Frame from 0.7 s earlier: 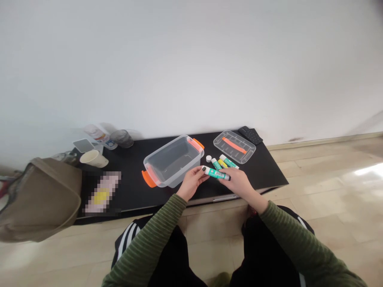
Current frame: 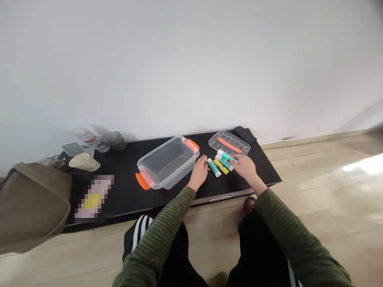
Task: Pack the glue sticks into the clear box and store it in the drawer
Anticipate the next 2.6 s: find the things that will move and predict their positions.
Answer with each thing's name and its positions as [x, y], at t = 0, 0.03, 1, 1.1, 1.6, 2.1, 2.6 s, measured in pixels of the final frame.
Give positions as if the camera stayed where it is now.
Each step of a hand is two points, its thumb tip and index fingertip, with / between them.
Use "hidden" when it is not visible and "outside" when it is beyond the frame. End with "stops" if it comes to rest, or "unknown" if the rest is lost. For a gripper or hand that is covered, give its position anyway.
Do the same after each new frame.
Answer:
left hand: [209, 164]/[209, 156] [209, 164]/[210, 155] [201, 169]/[204, 165] [201, 169]/[204, 166] [202, 171]/[203, 168] [201, 163]/[202, 164] [204, 164]/[205, 163]
right hand: [230, 162]/[231, 158] [231, 161]/[232, 158] [215, 168]/[216, 166] [210, 173]/[212, 170] [210, 174]/[213, 174] [218, 176]/[215, 170] [220, 174]/[215, 167]

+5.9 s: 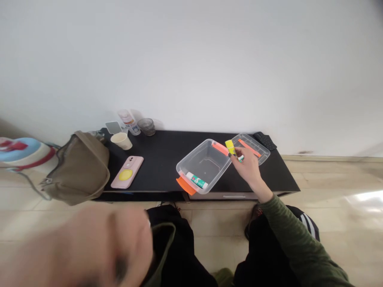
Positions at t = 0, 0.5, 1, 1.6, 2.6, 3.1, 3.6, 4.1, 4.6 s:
clear plastic box with orange latches: [204, 167] [204, 167] [205, 167] [207, 166] [205, 167] [206, 166] [205, 167] [208, 166] [215, 166]
green and white glue stick: [246, 161] [246, 161] [246, 161] [246, 161] [246, 161] [246, 161] [246, 161] [244, 160] [250, 149]
green and white glue stick: [243, 163] [243, 163] [243, 163] [242, 163] [204, 159] [199, 175] [203, 177] stops
yellow glue stick: [231, 148] [209, 160] [207, 161] [212, 163] stops
white glue stick cap: [240, 156] [240, 156] [240, 156] [240, 156] [240, 156] [240, 156] [240, 156] [240, 157] [249, 142]
right hand: [233, 156]/[233, 151] [214, 164]/[214, 161] [213, 164]/[212, 164] [245, 162]/[243, 160] [210, 166]/[211, 163] [207, 181]/[206, 179] [215, 155]/[212, 153] [246, 164]/[246, 160] [248, 155]/[251, 156]

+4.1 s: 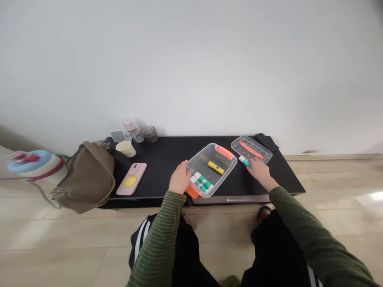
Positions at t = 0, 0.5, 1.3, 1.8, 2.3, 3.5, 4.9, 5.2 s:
clear plastic box with orange latches: [209, 170] [216, 170] [226, 169] [229, 170] stops
clear lid with orange handle: [251, 150] [251, 150] [251, 150] [251, 150] [251, 150] [232, 162] [229, 166] [229, 164]
green and white glue stick: [246, 162] [251, 150] [223, 174] [226, 173] [226, 173] hidden hidden hidden
white glue stick cap: [242, 159] [250, 144] [221, 169] [224, 166] [224, 166] hidden hidden hidden
left hand: [187, 172]/[188, 161] [193, 168]/[197, 157] [205, 163]/[211, 153] [207, 162]/[212, 152] [208, 156]/[207, 152] [203, 159]/[204, 167] unknown
right hand: [248, 165]/[248, 162] [250, 156]/[253, 158] [226, 178]/[225, 175] [247, 151]/[243, 151] [257, 166]/[256, 166] [254, 140]/[252, 143] [250, 154]/[250, 154] [250, 162]/[248, 162]

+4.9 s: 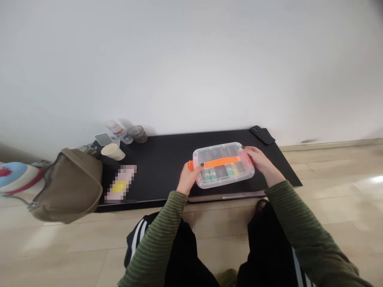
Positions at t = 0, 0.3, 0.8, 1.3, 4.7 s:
white drawer: [232, 197] [232, 197] [232, 197] [232, 197] [239, 231]
right hand: [242, 149]/[243, 149] [243, 159]/[241, 159] [244, 159]/[243, 151] [243, 160]/[243, 150] [238, 235]/[241, 235]

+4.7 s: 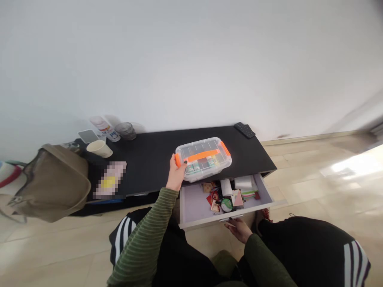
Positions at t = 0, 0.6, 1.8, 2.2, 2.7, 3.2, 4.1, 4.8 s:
clear plastic box with orange latches: hidden [214, 188] [206, 203] [205, 194] stops
clear lid with orange handle: hidden [216, 183] [208, 201] [208, 188] stops
white drawer: [227, 215] [231, 223] [231, 223] [231, 222] [224, 209] [224, 186] stops
right hand: [227, 219]/[230, 219] [244, 182]/[239, 174] [221, 199]/[221, 190] [220, 228]/[219, 230] [219, 212]/[217, 214] [215, 197]/[209, 191] [233, 186]/[232, 166] [220, 188]/[222, 188]

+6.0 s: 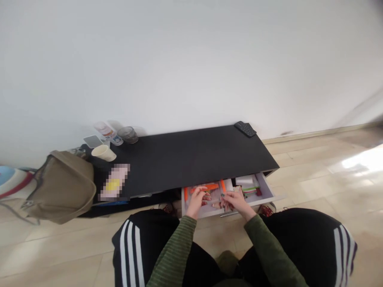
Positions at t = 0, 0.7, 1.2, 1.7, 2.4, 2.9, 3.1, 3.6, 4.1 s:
clear plastic box with orange latches: [205, 194] [212, 211] [247, 203] [229, 163] [208, 146] [204, 146] [202, 147] [200, 150] [190, 148]
clear lid with orange handle: [206, 187] [210, 211] [248, 203] [230, 158] [210, 136] [204, 138] [202, 140] [200, 138] [231, 124]
white drawer: [230, 210] [233, 227] [221, 217] [222, 203] [223, 183] stops
left hand: [207, 192]/[207, 190] [234, 248]/[232, 251] [225, 226]/[233, 225] unknown
right hand: [223, 197]/[222, 202] [222, 199]/[227, 194] [251, 180]/[261, 176] [237, 151]/[244, 151] [223, 143]/[227, 151] [226, 142]/[224, 145] [220, 143]/[216, 143] [225, 139]/[223, 134] [243, 136]/[245, 132]

